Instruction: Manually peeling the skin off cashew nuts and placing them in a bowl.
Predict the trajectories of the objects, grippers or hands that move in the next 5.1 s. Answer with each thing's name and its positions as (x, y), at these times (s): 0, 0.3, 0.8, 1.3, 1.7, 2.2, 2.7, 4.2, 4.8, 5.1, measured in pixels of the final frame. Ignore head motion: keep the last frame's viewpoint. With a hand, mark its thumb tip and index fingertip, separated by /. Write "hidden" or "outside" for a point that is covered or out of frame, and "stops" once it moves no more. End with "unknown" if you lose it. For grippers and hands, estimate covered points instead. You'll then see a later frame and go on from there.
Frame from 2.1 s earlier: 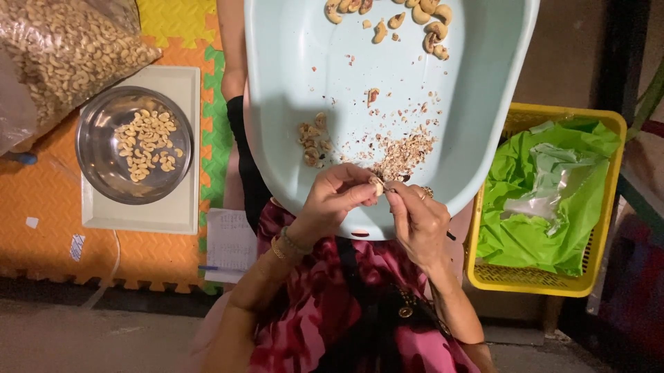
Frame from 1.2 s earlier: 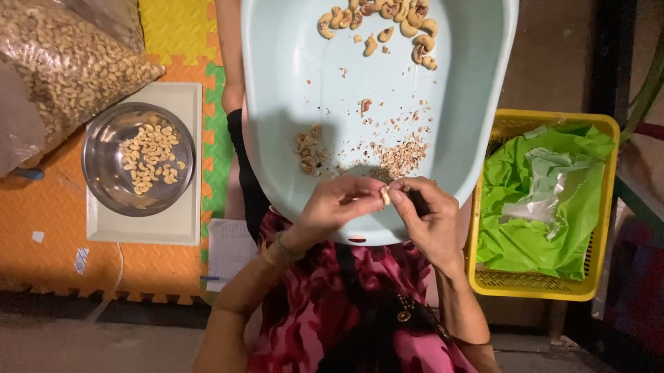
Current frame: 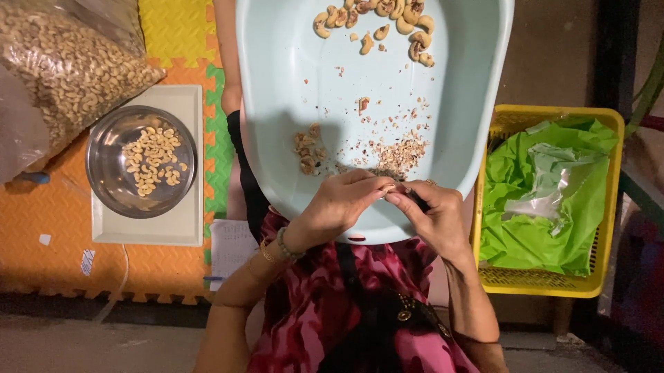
pale cashew nut: (387, 192) (387, 192) (385, 181) (387, 187) (389, 190) (383, 194) (382, 194) (378, 180) (380, 185) (381, 186)
small dark peeling knife: (418, 201) (418, 201) (429, 186) (429, 188) (432, 193) (426, 203) (425, 204) (417, 192) (415, 198) (420, 195)
left hand: (384, 185)/(390, 180) (385, 191)/(393, 189) (378, 188)/(383, 179) (378, 188)/(381, 180) (383, 201)/(389, 176) (379, 194)/(380, 183) (379, 195)/(379, 183) (371, 178)/(374, 167) stops
right hand: (390, 198)/(392, 194) (391, 196)/(390, 198) (403, 182)/(400, 180) (396, 183)/(396, 181) (396, 188)/(397, 184) (394, 196)/(392, 187) (390, 200)/(392, 189) (393, 185)/(388, 181) (388, 193)/(385, 187) (392, 192)/(391, 185)

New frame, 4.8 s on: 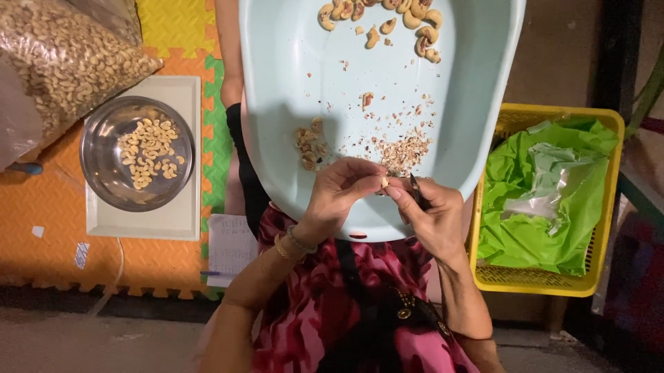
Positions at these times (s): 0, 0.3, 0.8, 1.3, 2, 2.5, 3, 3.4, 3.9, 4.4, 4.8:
small dark peeling knife: (418, 196) (423, 193) (421, 191) (420, 193) (425, 195) (424, 188) (430, 186) (438, 182) stops
left hand: (378, 182)/(378, 170) (376, 177)/(380, 168) (385, 188)/(388, 166) (382, 187)/(385, 159) (382, 199)/(384, 164) (381, 197)/(382, 171) (382, 193)/(384, 179) (380, 186)/(382, 169) (384, 190)/(384, 168) (386, 188)/(386, 165) (386, 183)/(385, 166)
right hand: (391, 190)/(388, 185) (395, 189)/(395, 183) (388, 182)/(388, 177) (390, 189)/(393, 181) (395, 194)/(394, 187) (391, 189)/(393, 184) (398, 189)/(397, 179) (404, 175)/(400, 167) (395, 183)/(394, 173) stops

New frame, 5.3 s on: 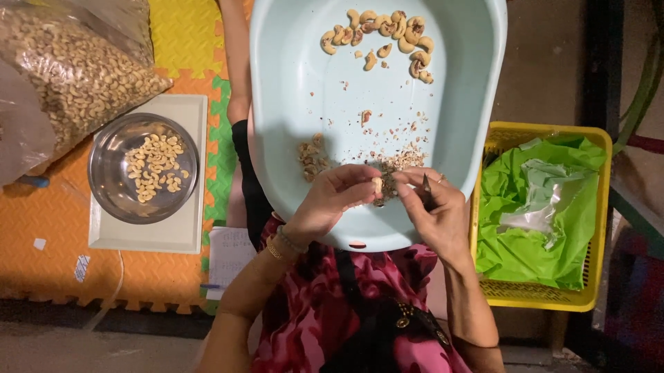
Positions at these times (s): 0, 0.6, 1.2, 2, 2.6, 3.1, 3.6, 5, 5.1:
small dark peeling knife: (427, 198) (419, 194) (408, 207) (412, 216) (412, 221) (409, 220) (408, 211) (414, 206) (414, 206)
left hand: (370, 189)/(374, 174) (369, 185)/(378, 171) (367, 198)/(372, 171) (369, 199)/(369, 179) (370, 201)/(368, 180) (367, 199)/(365, 181) (372, 206)/(372, 179) (368, 198)/(370, 181) (369, 199)/(370, 183)
right hand: (399, 188)/(395, 180) (388, 189)/(388, 180) (390, 198)/(389, 177) (388, 203)/(384, 193) (388, 206)/(381, 198) (382, 201)/(376, 196) (382, 207)/(384, 192) (387, 200)/(389, 194) (386, 201)/(390, 193)

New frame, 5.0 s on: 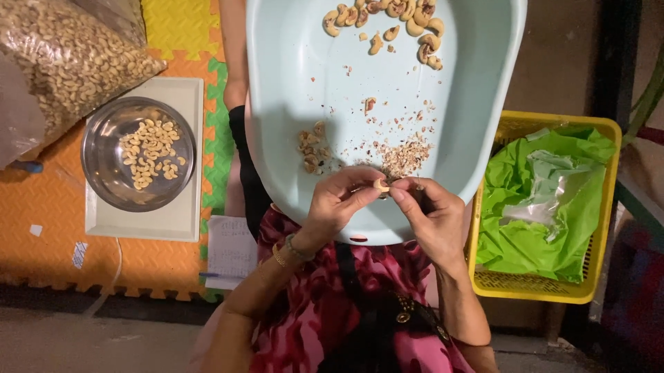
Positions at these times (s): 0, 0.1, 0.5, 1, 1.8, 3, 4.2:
small dark peeling knife: (422, 200) (422, 200) (419, 201) (430, 210) (432, 212) (430, 188) (431, 195)
tan cashew nut: (376, 45) (376, 45) (376, 45) (376, 45) hidden (399, 156) (391, 160)
left hand: (375, 191)/(378, 173) (376, 192)/(378, 176) (378, 193)/(380, 176) (177, 137)/(163, 127) (388, 45)/(392, 18) (389, 169)/(400, 145) (384, 173)/(389, 151)
right hand: (394, 194)/(397, 187) (393, 194)/(397, 186) (389, 193)/(393, 186) (415, 188)/(406, 182) (432, 182)/(409, 176) (409, 179)/(403, 166) (403, 177)/(404, 167)

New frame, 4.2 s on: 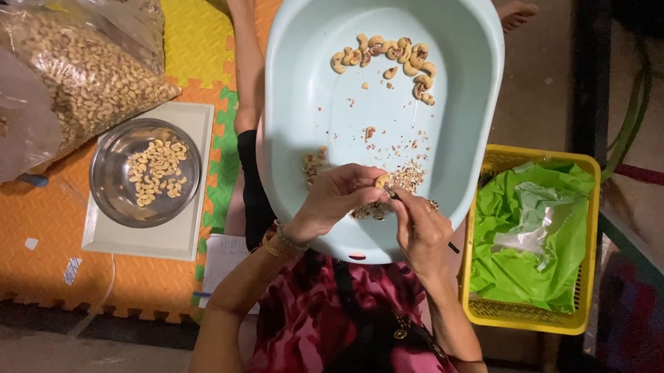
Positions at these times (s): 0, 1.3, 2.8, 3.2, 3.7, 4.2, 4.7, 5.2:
small dark peeling knife: (419, 217) (404, 209) (404, 210) (403, 210) (400, 208) (398, 207) (406, 209) (409, 218)
right hand: (394, 199)/(394, 191) (402, 203)/(389, 196) (400, 202)/(389, 193) (397, 201)/(386, 194) (395, 200)/(383, 193) (389, 199)/(375, 200) (397, 201)/(390, 191) (391, 202)/(390, 193)

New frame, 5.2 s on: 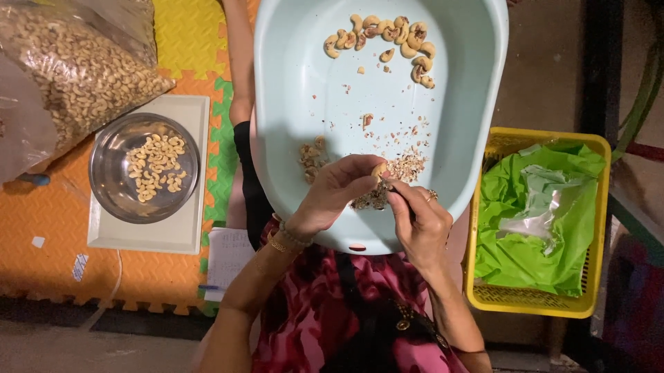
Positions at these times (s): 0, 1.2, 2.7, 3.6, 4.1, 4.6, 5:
small dark peeling knife: (411, 208) (416, 211) (430, 209) (425, 213) stops
tan cashew nut: (380, 171) (378, 177) (380, 186) (377, 181) stops
left hand: (374, 182)/(380, 160) (372, 193)/(379, 171) (374, 194)/(382, 175) (369, 190)/(379, 173) stops
right hand: (392, 193)/(390, 183) (394, 196)/(390, 187) (408, 188)/(408, 180) (398, 196)/(397, 189) (397, 200)/(394, 192) (393, 195)/(393, 188) (396, 188)/(397, 181)

